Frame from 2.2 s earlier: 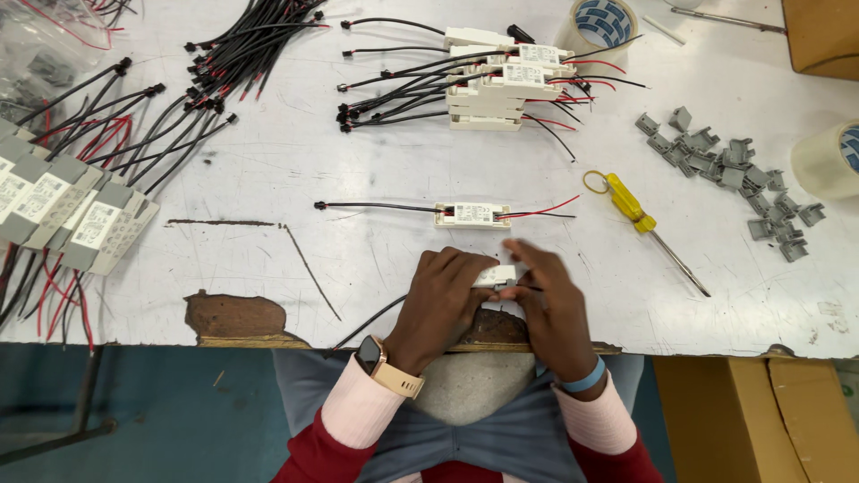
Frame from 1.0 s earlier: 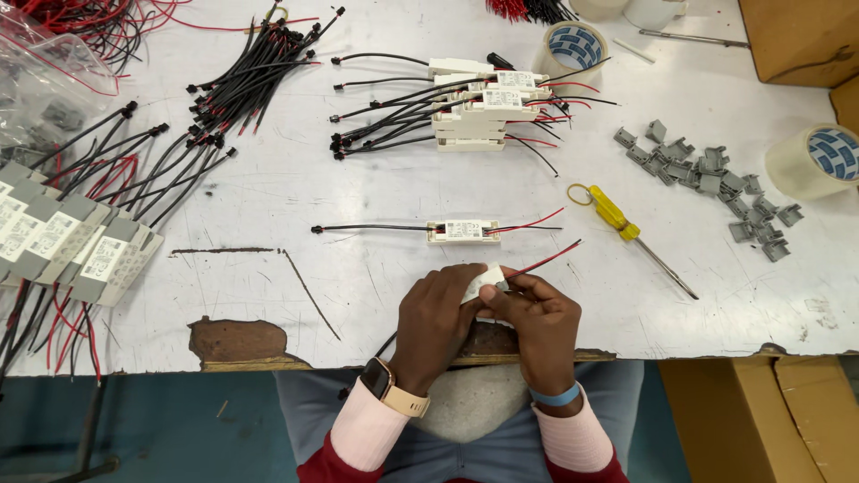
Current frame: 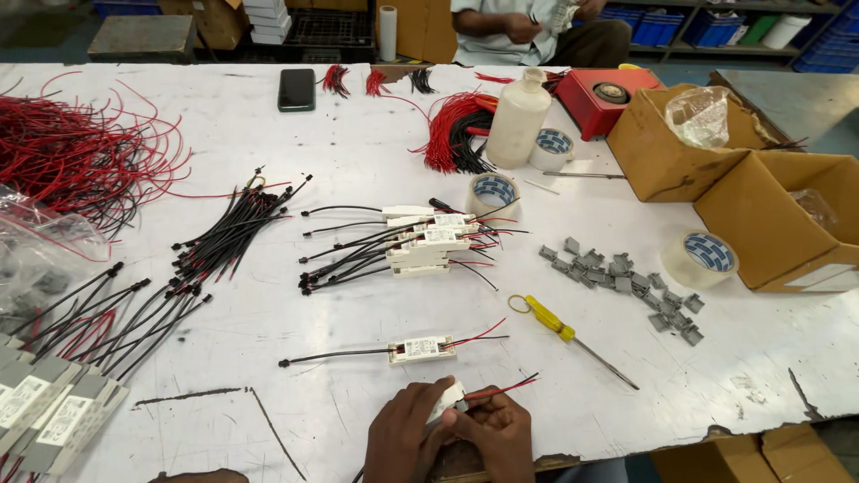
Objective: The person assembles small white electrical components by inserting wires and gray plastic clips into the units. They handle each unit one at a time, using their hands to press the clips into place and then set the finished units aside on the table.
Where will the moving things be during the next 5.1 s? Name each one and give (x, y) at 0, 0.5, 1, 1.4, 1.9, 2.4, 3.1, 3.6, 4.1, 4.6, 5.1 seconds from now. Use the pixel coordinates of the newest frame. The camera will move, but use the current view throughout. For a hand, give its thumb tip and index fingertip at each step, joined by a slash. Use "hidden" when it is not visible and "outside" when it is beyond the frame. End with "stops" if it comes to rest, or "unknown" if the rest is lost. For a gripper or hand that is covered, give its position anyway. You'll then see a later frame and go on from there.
white wired driver module: (446, 401) (445, 399) (444, 405) (440, 396) (437, 389) (445, 399) (419, 416) (413, 426) (442, 411) (446, 415) (448, 417)
left hand: (454, 416)/(447, 379) (450, 419)/(445, 379) (451, 414)/(441, 386) (450, 408)/(437, 375) (449, 407)/(429, 366) (451, 410)/(438, 379) (442, 404)/(437, 382) (430, 415)/(421, 390) (443, 427)/(437, 397) (449, 432)/(443, 398) (456, 434)/(443, 398)
right hand: (451, 414)/(458, 400) (458, 414)/(460, 389) (456, 413)/(451, 375) (459, 403)/(459, 380) (466, 397)/(466, 391) (465, 405)/(462, 389) (442, 428)/(437, 401) (444, 421)/(433, 406) (458, 421)/(446, 389) (464, 417)/(455, 394) (458, 415)/(452, 393)

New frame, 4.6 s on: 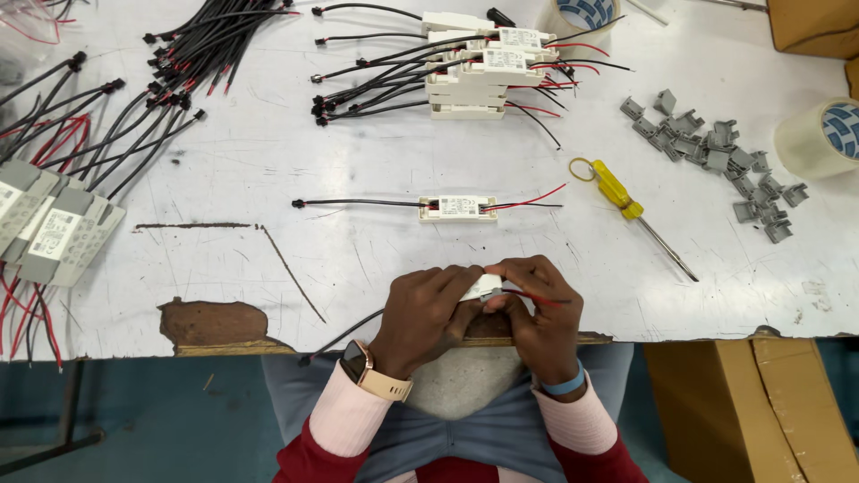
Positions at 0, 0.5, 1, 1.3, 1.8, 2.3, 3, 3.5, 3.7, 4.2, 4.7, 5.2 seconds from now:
white wired driver module: (481, 287) (482, 289) (474, 289) (468, 285) (463, 297) (473, 299) (459, 273) (461, 281) (478, 271) (475, 276) (455, 284) (438, 276)
gray plastic clip: (493, 293) (498, 291) (492, 285) (490, 283) (480, 298) (489, 304) (473, 318) hidden hidden hidden hidden hidden
gray plastic clip: hidden hidden hidden hidden hidden hidden hidden hidden (726, 228) (576, 276) hidden hidden
left hand: (482, 304)/(480, 270) (490, 306)/(480, 269) (482, 301)/(478, 270) (501, 331)/(470, 238) (496, 332)/(490, 297) (491, 316)/(473, 284) (476, 292)/(440, 235) (467, 299)/(480, 247) (500, 286)/(494, 239) (508, 297)/(495, 273) (455, 256)/(453, 269) (442, 265)/(430, 263)
right hand: (499, 291)/(494, 267) (495, 289)/(491, 266) (493, 289)/(489, 264) (490, 294)/(489, 263) (492, 303)/(485, 274) (483, 299)/(482, 277) (503, 353)/(500, 297) (705, 214)/(723, 231) (698, 220)/(718, 222) (583, 262)/(578, 253) (500, 293)/(505, 267) (497, 296)/(498, 279)

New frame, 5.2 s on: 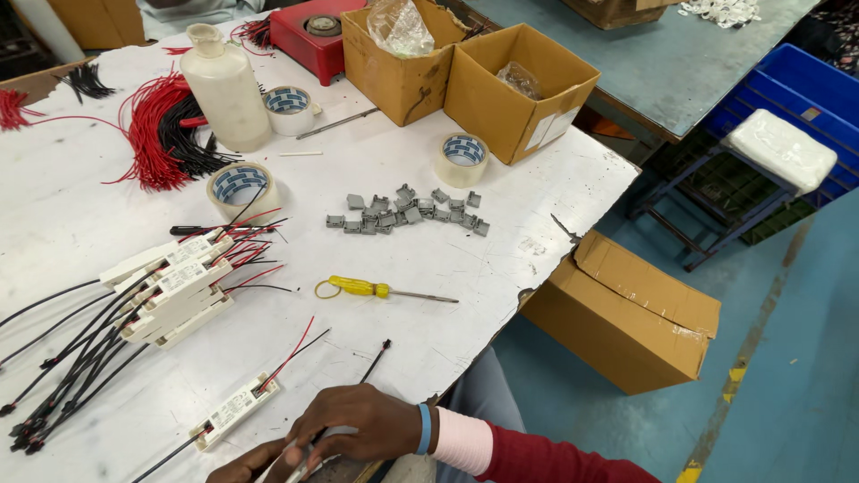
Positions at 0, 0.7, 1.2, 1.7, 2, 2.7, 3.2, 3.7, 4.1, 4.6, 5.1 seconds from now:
white wired driver module: (279, 468) (280, 463) (301, 452) (314, 450) (323, 454) (315, 463) (296, 472) outside outside outside outside
white wired driver module: (235, 409) (235, 409) (235, 409) (235, 409) (235, 409) (235, 409) (235, 409) (235, 409) (235, 409) (235, 409) (265, 435)
gray plastic clip: hidden (295, 448) (318, 436) (327, 440) (334, 449) (330, 457) (312, 460) outside outside outside outside
left hand: (296, 442)/(290, 445) (303, 452)/(284, 439) (321, 460)/(297, 433) (324, 465)/(301, 449) (332, 469)/(305, 452) (326, 476)/(299, 460) outside/(287, 471) outside outside outside (280, 452)/(258, 418)
right hand: (312, 462)/(304, 445) (312, 458)/(294, 431) (315, 455)/(299, 434) (321, 452)/(300, 436) (320, 465)/(304, 444) (315, 473)/(302, 449) (317, 461)/(295, 449) (278, 459)/(270, 423) (281, 466)/(271, 445) outside/(223, 432) (376, 244)/(367, 229)

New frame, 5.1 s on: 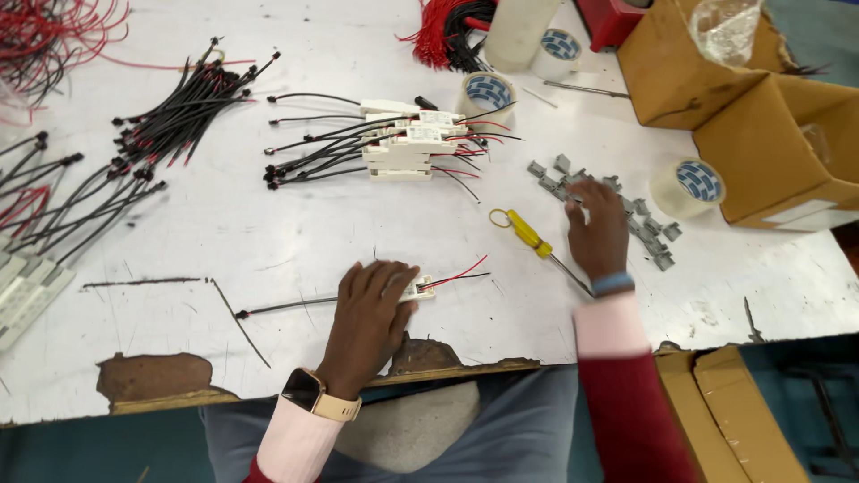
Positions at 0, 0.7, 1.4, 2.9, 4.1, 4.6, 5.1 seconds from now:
white wired driver module: (400, 290) (408, 299) (402, 314) (410, 312) (419, 318) (432, 285) (390, 296)
gray plastic clip: (577, 199) (473, 279) (419, 306) (428, 308) (434, 316) (452, 318) hidden
left hand: (412, 307)/(413, 272) (431, 311)/(419, 283) (429, 327)/(417, 299) (430, 324)/(422, 279) (437, 331)/(421, 317) (395, 319)/(394, 289) (406, 317)/(404, 272)
right hand: (565, 204)/(567, 186) (480, 291)/(486, 257) (431, 322)/(425, 301) (429, 318)/(428, 288) (438, 314)/(431, 300) (452, 318)/(459, 296) (568, 194)/(577, 184)

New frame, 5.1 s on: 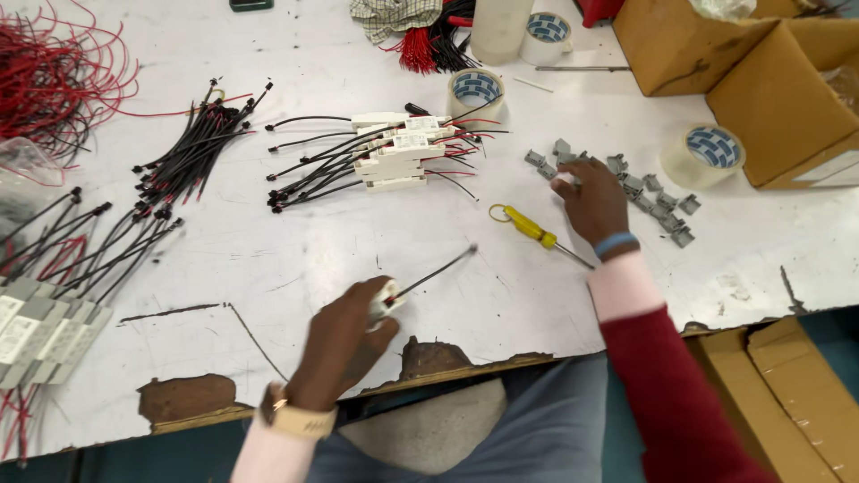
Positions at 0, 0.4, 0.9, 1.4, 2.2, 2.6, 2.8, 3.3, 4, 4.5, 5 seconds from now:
white wired driver module: (381, 303) (385, 297) (408, 300) (398, 308) (377, 319) (413, 313) (419, 315) (413, 319) (419, 325) (366, 330) outside
gray plastic clip: (565, 177) (543, 186) (429, 295) (420, 299) (406, 303) (431, 309) (437, 312) (431, 311) (437, 323) (384, 323) outside
left hand: (395, 322)/(389, 278) (406, 296)/(406, 287) (429, 311)/(422, 280) (417, 312)/(410, 290) (392, 318)/(394, 305) (432, 320)/(416, 296) (435, 322)/(417, 299) (431, 319)/(421, 302) (440, 346)/(420, 321) (383, 347)/(366, 312) outside
right hand: (549, 179)/(557, 168) (535, 181)/(550, 178) (439, 291)/(426, 280) (430, 303)/(421, 290) (416, 310)/(406, 291) (437, 308)/(426, 294) (439, 305)/(431, 295) (433, 321)/(430, 292) (443, 326)/(437, 310) (425, 319)/(430, 278) (421, 326)/(419, 311)

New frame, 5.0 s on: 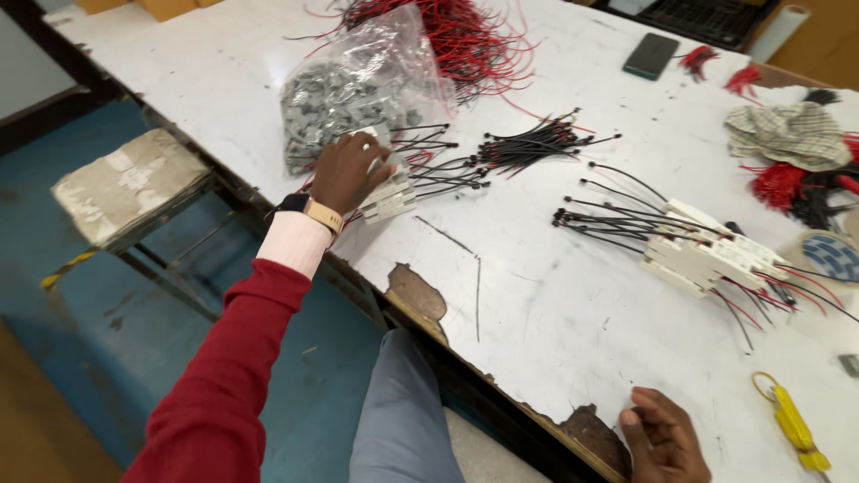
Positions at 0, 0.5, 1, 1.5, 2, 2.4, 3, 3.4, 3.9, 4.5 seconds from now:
white wired driver module: (360, 145) (377, 165) stops
white wired driver module: (732, 258) (732, 258) (732, 254) (656, 390) (648, 394) (641, 400) (651, 412) (642, 409) (636, 416) (632, 425)
white wired driver module: (753, 250) (753, 250) (756, 249) (660, 378) stops
gray plastic clip: (848, 364) (848, 364) (848, 364) (848, 364) outside (685, 438) (683, 419) (674, 424) (675, 430) (659, 441)
left hand: (393, 168)/(387, 152) (575, 363)/(572, 337) (578, 373)/(577, 354) (630, 404)/(643, 380) (643, 424)/(651, 402) (656, 418)/(650, 378) (670, 451)/(671, 404) (669, 440)/(669, 408) (659, 449)/(660, 415) (646, 456)/(653, 423)
right hand: (624, 413)/(634, 399) (682, 399)/(680, 380) (702, 262)/(738, 220) (661, 402)/(677, 367) outside (674, 447)/(694, 425) (684, 431)/(702, 413) (687, 437)/(699, 421) (676, 433)/(705, 413) (663, 447)/(664, 412)

